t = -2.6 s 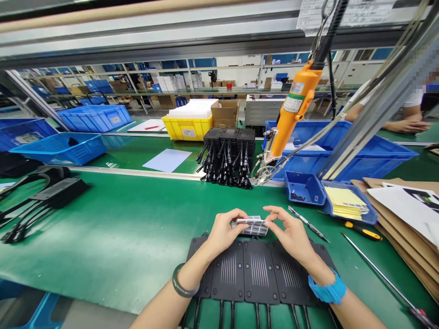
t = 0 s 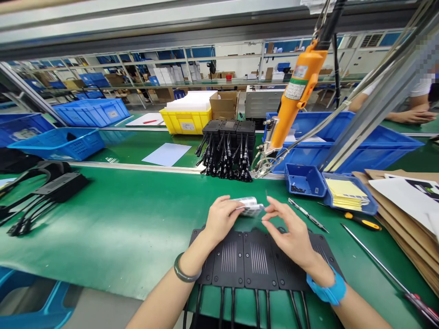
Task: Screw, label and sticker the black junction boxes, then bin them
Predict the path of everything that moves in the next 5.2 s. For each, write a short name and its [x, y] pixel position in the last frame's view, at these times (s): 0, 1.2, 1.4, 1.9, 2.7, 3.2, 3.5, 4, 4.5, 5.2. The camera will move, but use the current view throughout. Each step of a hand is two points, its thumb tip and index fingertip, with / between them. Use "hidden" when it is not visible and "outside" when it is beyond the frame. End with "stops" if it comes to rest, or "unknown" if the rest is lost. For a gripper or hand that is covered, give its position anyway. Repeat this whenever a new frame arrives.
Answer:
curled sheet of small labels: [247, 207] [229, 192] stops
small white label: hidden hidden hidden hidden [299, 260] [298, 284] stops
small white label: hidden hidden hidden hidden [301, 248] [303, 267] [305, 269] [305, 269] [312, 259] [340, 275]
left hand: [242, 208]/[247, 207] [265, 322]/[258, 289] outside/[258, 289] outside/[263, 290] outside/[264, 280] [300, 324]/[294, 287] outside/[293, 285] outside/[299, 289] outside/[297, 288] outside/[294, 275]
right hand: [268, 219]/[266, 198] [268, 273]/[263, 250] [268, 273]/[262, 249] [268, 274]/[263, 251] [304, 259]/[306, 249] [301, 274]/[305, 269] [302, 275]/[307, 272] [302, 273]/[306, 271] [311, 268]/[313, 261] [345, 268]/[336, 274]

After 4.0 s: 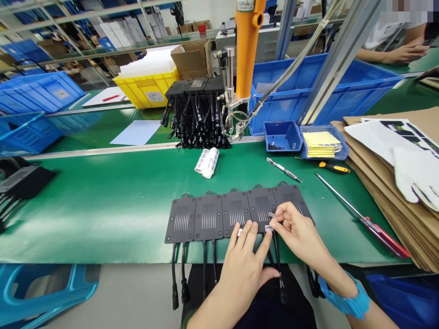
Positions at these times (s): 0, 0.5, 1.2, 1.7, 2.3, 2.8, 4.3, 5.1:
curled sheet of small labels: [207, 162] [207, 162] [207, 162] [207, 162] [207, 162] [207, 162] [218, 162] [218, 183]
small white label: [272, 215] [279, 205] [299, 213] [305, 215] [300, 224] [298, 224] [297, 228] [297, 228]
left hand: [279, 276]/[270, 232] [277, 273]/[269, 231] [278, 265]/[267, 222] [276, 265]/[268, 227] [291, 256]/[290, 226] [302, 270]/[294, 224] [211, 170]/[212, 164] [209, 177]/[213, 178]
right hand: [272, 219]/[276, 217] [280, 213]/[283, 208] [308, 208]/[302, 215] [312, 209]/[311, 220] [302, 217]/[308, 227] [303, 216]/[307, 226] [271, 198]/[273, 203] [218, 173]/[218, 176]

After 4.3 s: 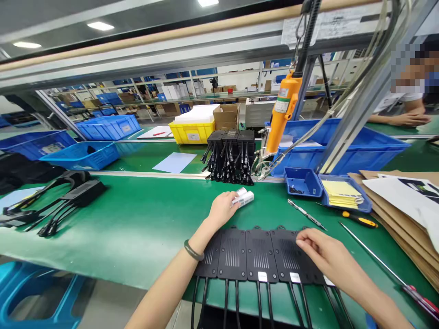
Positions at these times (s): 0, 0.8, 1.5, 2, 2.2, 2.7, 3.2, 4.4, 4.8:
curled sheet of small labels: [243, 196] [242, 217] [241, 215] [238, 209] [236, 207] [233, 209] stops
small white label: hidden hidden hidden hidden [232, 247] [231, 275] [229, 275] hidden hidden
small white label: hidden hidden hidden hidden [233, 231] [233, 253] [233, 254] [206, 269] [206, 266]
left hand: [238, 204]/[239, 198] [238, 210]/[241, 212] [241, 218]/[239, 211] [229, 209]/[235, 204] [221, 205]/[230, 199] [219, 295]/[223, 277] [235, 321]/[227, 277] [195, 297]/[191, 271] [205, 312]/[195, 270]
right hand: [298, 240]/[300, 247] [247, 208]/[246, 210] [239, 208]/[234, 205] [239, 211]/[235, 207] [235, 240]/[235, 233] [235, 266]/[235, 256] [235, 266]/[235, 257] [208, 262]/[210, 271] [207, 259]/[208, 268]

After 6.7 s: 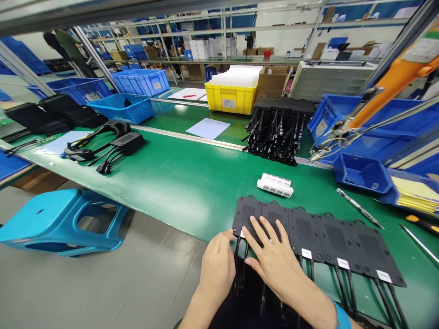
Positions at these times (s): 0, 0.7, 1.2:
black junction box with cables: [337, 241] [344, 247] [359, 250]
left hand: [226, 246]/[236, 241] [361, 284]/[366, 221] [340, 273]/[369, 213]
right hand: [246, 256]/[241, 230] [381, 277]/[383, 258] [405, 288]/[385, 265]

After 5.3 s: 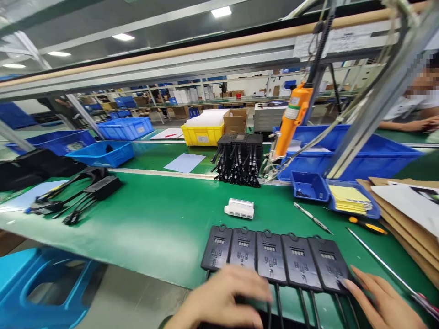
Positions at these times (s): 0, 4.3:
long white sticker backing sheet: [410, 208] [265, 252]
left hand: outside/[273, 295] [259, 223]/[258, 219]

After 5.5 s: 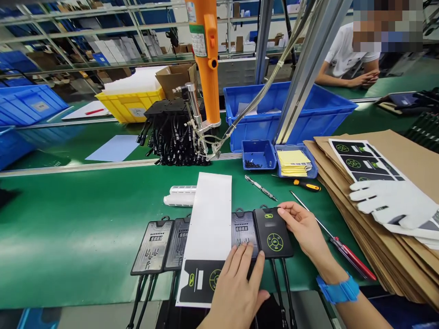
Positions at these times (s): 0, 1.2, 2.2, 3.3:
long white sticker backing sheet: [208, 238] [208, 238] [216, 253] [178, 237]
black and green faceplate sticker: [273, 232] [272, 233] [270, 244] [270, 244]
black and green faceplate sticker: [202, 281] [202, 281] [188, 306] [245, 236]
left hand: [267, 292]/[265, 254] [269, 290]/[266, 256] [196, 252]/[188, 256] [228, 281]/[224, 253]
right hand: [277, 209]/[277, 210] [272, 213]/[274, 212] [201, 292]/[188, 286] [252, 209]/[256, 211]

